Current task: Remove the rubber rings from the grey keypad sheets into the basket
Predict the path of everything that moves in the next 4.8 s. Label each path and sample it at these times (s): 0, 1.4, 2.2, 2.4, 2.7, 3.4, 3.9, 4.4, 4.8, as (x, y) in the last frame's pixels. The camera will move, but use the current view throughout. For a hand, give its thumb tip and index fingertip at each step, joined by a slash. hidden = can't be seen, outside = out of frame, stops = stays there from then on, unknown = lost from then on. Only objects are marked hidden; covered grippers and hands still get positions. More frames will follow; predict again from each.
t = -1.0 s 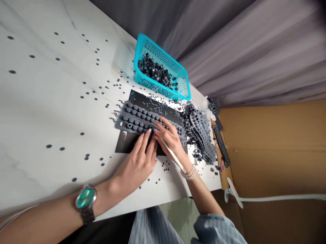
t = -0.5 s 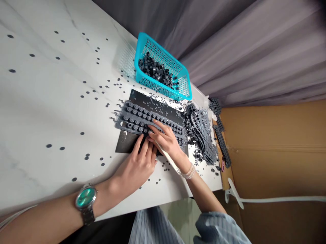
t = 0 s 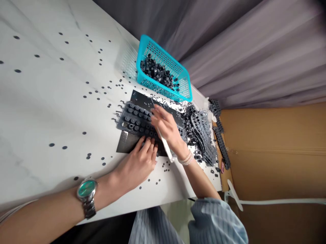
white pen-like pick tool: (166, 144) (169, 151) (168, 154) (164, 153) (175, 140) (163, 150) (166, 136) (164, 146) (164, 128)
left hand: (156, 160)/(156, 146) (153, 158)/(153, 143) stops
right hand: (155, 123)/(148, 119) (153, 139)/(149, 136) (153, 140)/(148, 138) (153, 137)/(147, 137) (162, 120)/(157, 116) (148, 137)/(144, 136) (150, 121)/(145, 119) (149, 133)/(145, 131) (153, 112)/(146, 109)

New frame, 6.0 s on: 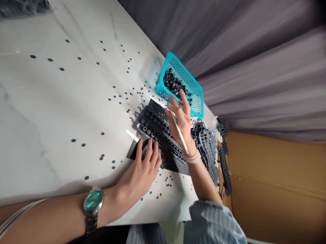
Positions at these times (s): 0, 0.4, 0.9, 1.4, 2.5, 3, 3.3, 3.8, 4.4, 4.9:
white pen-like pick tool: (179, 131) (170, 155) (166, 152) (169, 131) (170, 122) (171, 165) (170, 163) (172, 151) (219, 165) (205, 174)
left hand: (158, 169)/(160, 150) (158, 168)/(159, 151) (158, 169)/(160, 150) (160, 169)/(160, 150) (160, 169)/(160, 150) (157, 171)/(159, 152) (157, 171)/(158, 152) (158, 169)/(160, 151) (159, 153)/(165, 141) (139, 126)/(155, 124)
right hand: (168, 113)/(163, 108) (155, 138)/(151, 135) (155, 132)/(148, 130) (155, 114)/(149, 109) (154, 101)/(147, 99) (157, 147)/(151, 144) (155, 144)/(149, 142) (158, 125)/(150, 125) (213, 148)/(211, 144) (203, 159)/(199, 154)

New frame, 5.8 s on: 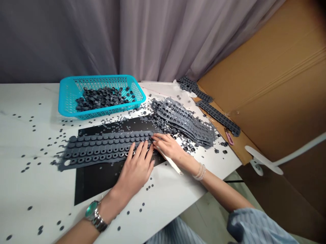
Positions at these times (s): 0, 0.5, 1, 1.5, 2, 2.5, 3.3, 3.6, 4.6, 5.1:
white pen-like pick tool: (171, 162) (178, 147) (172, 162) (174, 151) (170, 153) (169, 155) (166, 153) (164, 154) (166, 159) (169, 143)
right hand: (156, 147)/(153, 146) (165, 134)/(163, 133) (156, 147)/(154, 146) (165, 134)/(160, 130) (156, 141)/(154, 140) (154, 141)/(152, 140) (151, 141)/(148, 140) (150, 142)/(148, 141) (152, 146)/(150, 145) (161, 129)/(157, 125)

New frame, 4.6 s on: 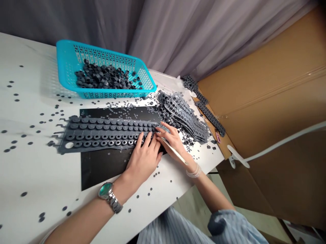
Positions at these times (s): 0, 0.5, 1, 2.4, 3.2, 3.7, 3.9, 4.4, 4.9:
white pen-like pick tool: (173, 150) (177, 135) (169, 144) (171, 150) (171, 141) (169, 143) (168, 145) (168, 144) (165, 143)
right hand: (159, 137)/(157, 135) (170, 122)/(166, 117) (154, 133)/(150, 131) (155, 137)/(151, 136) (156, 131)/(154, 130) (155, 133)/(151, 132) (154, 132)/(151, 132) (153, 133)/(149, 132) (150, 132)/(147, 131)

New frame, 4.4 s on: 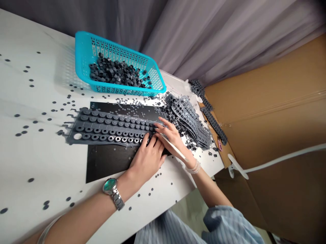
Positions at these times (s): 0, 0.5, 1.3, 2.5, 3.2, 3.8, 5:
white pen-like pick tool: (173, 146) (170, 145) (174, 150) (169, 142) (166, 142) (173, 142) (172, 137)
right hand: (159, 133)/(155, 132) (156, 132)/(152, 131) (159, 137)/(155, 136) (154, 132)/(149, 129) (154, 127)/(148, 127) (158, 131)/(154, 130) (156, 124)/(153, 122)

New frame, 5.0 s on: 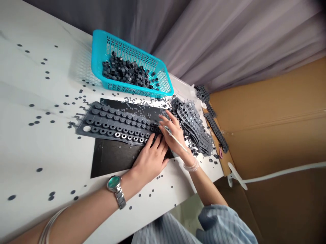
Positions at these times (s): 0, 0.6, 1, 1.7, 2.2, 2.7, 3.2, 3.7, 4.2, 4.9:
white pen-like pick tool: (176, 140) (170, 146) (164, 143) (171, 151) (165, 151) (167, 143) (164, 142) (172, 134) (168, 149) (167, 131)
left hand: (169, 157)/(167, 141) (168, 157)/(167, 143) (169, 158)/(166, 144) (169, 158)/(165, 148) (170, 158)/(168, 143) (169, 158)/(167, 144) (169, 158)/(167, 145) (170, 158)/(168, 141) (168, 158)/(165, 142) (170, 158)/(169, 141)
right hand: (162, 126)/(158, 124) (154, 133)/(149, 131) (154, 125)/(149, 125) (154, 138)/(149, 136) (155, 130)/(148, 129) (151, 131)/(146, 129) (149, 129)/(144, 128) (157, 120)/(154, 118) (150, 136)/(144, 135) (152, 118)/(149, 117)

